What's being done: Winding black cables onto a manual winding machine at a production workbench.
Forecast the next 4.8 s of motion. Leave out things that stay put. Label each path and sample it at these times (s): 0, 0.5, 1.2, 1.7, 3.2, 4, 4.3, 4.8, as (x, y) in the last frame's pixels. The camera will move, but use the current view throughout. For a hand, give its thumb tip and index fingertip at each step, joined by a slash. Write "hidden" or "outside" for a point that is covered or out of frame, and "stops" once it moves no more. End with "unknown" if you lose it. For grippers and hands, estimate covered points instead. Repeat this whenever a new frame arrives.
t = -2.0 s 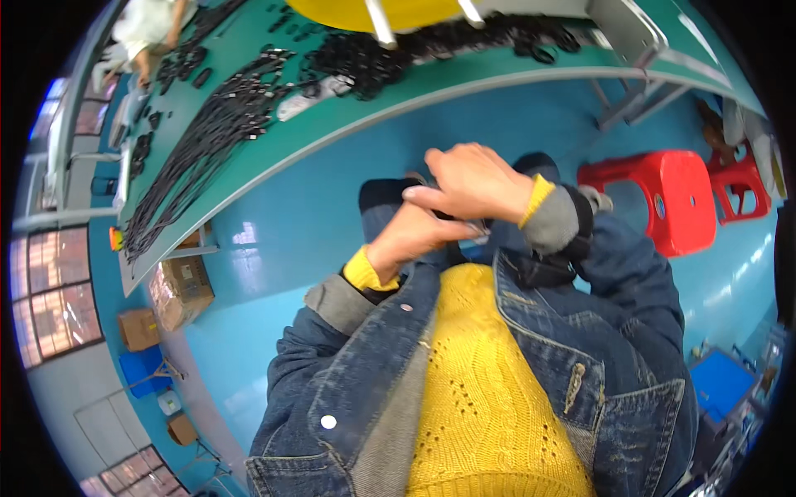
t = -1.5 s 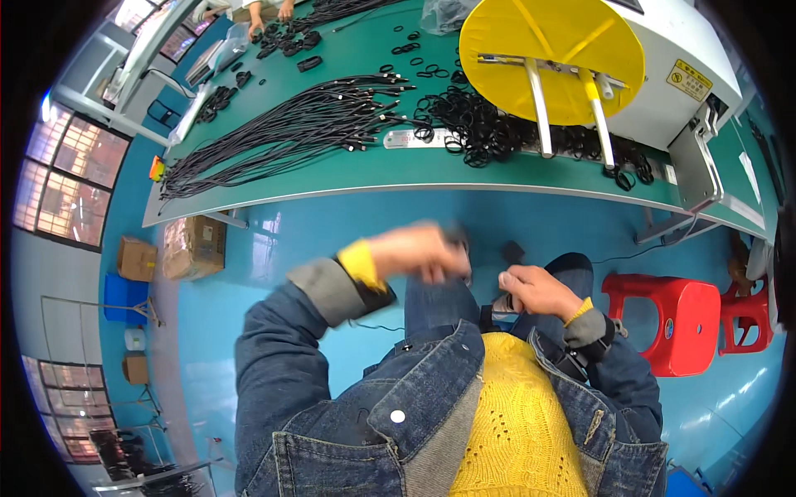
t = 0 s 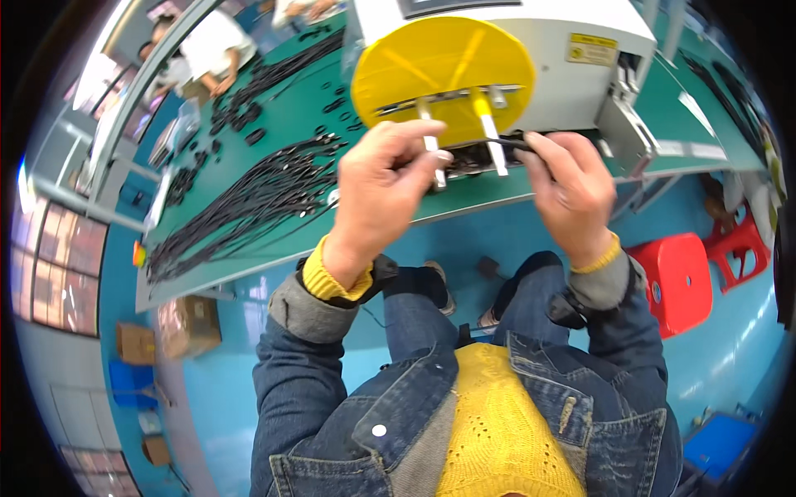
black cable: (463, 145) (456, 106) (417, 99) (442, 122) (471, 137) (485, 135) (497, 173) (456, 282)
left hand: (445, 163)/(446, 144) (440, 116)/(440, 105) (404, 123)/(403, 112) (409, 154)/(406, 131) (453, 144)/(437, 97) (471, 150)/(467, 120) (488, 188)/(479, 162) (450, 237)/(474, 251)
right hand: (534, 154)/(535, 134) (498, 119)/(503, 113) (520, 202)/(524, 203) (514, 221)/(518, 223) (488, 152)/(505, 96) (477, 152)/(492, 122) (487, 181)/(502, 160) (468, 260)/(472, 251)

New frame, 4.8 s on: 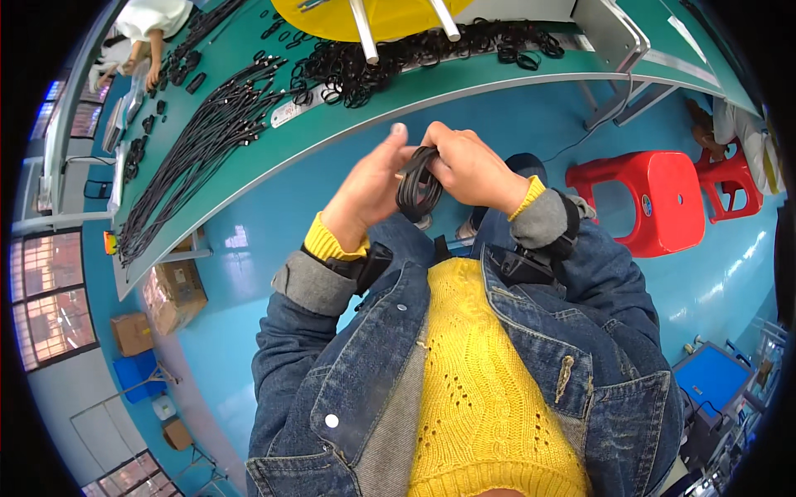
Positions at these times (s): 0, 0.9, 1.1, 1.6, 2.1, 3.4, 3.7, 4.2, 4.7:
black cable: (419, 184) (426, 202) (427, 201) (430, 202) hidden (385, 142) (384, 151) (426, 192) (413, 186)
small black elastic band: hidden hidden hidden hidden hidden (423, 127) (409, 160) (432, 169) hidden
left hand: (405, 132)/(436, 147) (447, 197)/(450, 217) (449, 200)/(453, 220) (449, 221)/(443, 223) (451, 211)/(452, 205) (412, 145)/(417, 148) (410, 158)/(415, 158) (440, 213)/(447, 211) (413, 179)/(446, 178)
right hand: (431, 158)/(435, 147) (437, 188)/(432, 182) (443, 197)/(437, 191) (437, 201)/(436, 188) (415, 189)/(430, 180) (432, 117)/(431, 129) (421, 169)/(416, 173) (446, 185)/(424, 160) (457, 156)/(446, 155)

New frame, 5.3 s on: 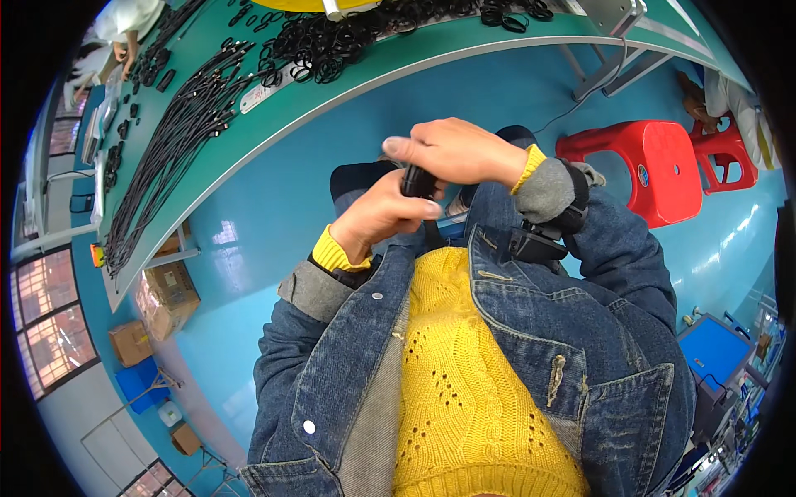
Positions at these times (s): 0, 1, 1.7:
black cable: (419, 183) (238, 129) hidden
left hand: (429, 198)/(445, 183) (212, 125)/(252, 123) (180, 128)/(173, 129)
right hand: (399, 149)/(421, 162) (467, 184)/(474, 197) (463, 178)/(469, 187)

